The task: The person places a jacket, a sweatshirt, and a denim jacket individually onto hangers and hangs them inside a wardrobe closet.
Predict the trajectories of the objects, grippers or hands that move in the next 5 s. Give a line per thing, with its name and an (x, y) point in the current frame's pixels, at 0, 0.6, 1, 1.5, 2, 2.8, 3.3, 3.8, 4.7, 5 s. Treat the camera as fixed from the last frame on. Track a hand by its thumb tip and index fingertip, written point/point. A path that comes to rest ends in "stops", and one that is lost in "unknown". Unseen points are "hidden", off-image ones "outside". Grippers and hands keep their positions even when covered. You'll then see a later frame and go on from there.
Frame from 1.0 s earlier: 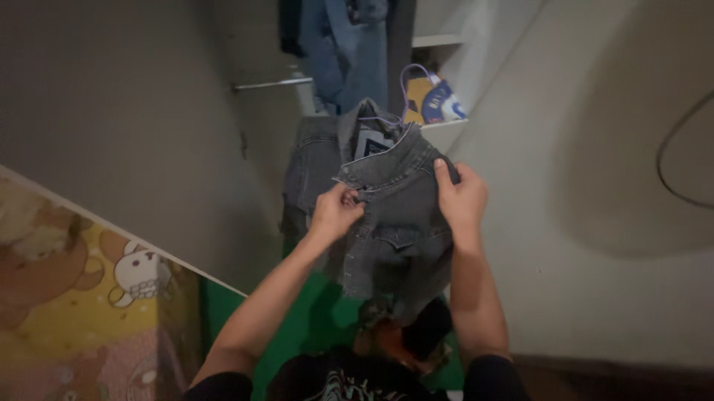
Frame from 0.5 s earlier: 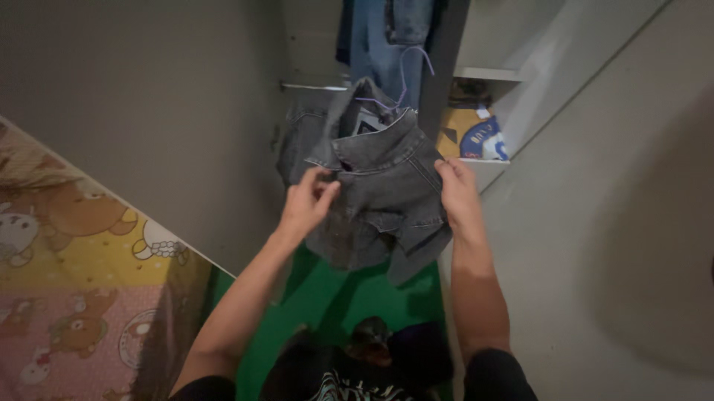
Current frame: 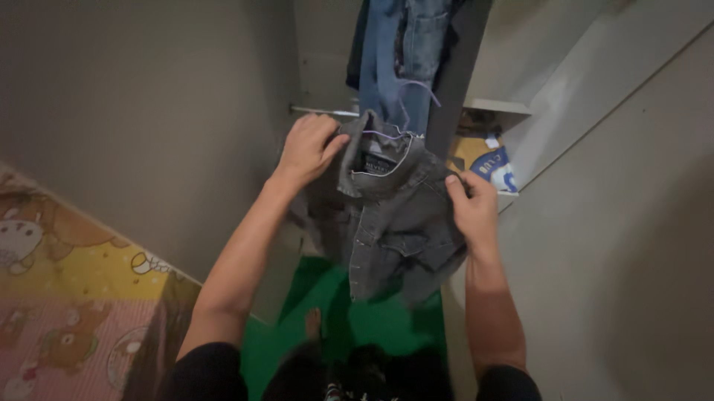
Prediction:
gray denim jacket: (379, 212) (394, 196) (395, 160) (391, 54) (372, 14) outside (390, 8) (390, 19) (366, 37) (365, 40)
purple wire hanger: (403, 125) (395, 66) outside outside outside outside outside outside outside hidden
left hand: (347, 139)/(335, 130) (338, 81)/(324, 80) (342, 19)/(341, 4) outside outside outside outside outside (336, 28)/(352, 17) (326, 158)/(331, 140)
right hand: (449, 177)/(449, 187) (468, 164)/(450, 167) (463, 109)/(443, 102) outside outside outside outside outside (376, 140)/(395, 103) (398, 188)/(406, 168)

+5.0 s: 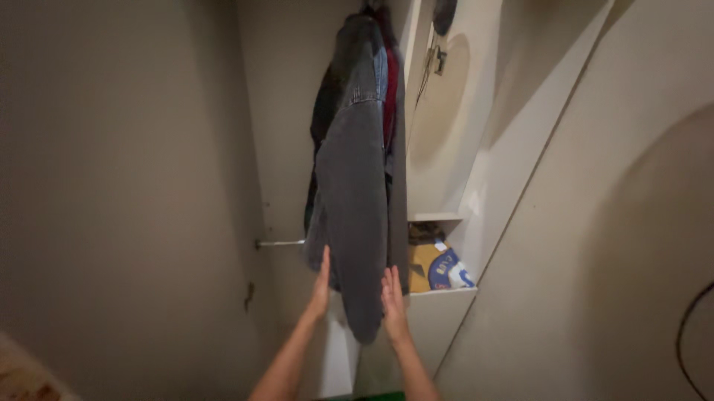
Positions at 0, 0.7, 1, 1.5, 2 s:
left hand: (322, 263)/(325, 246) outside/(304, 375) outside outside unknown
right hand: (389, 286)/(395, 267) outside/(403, 390) outside outside outside

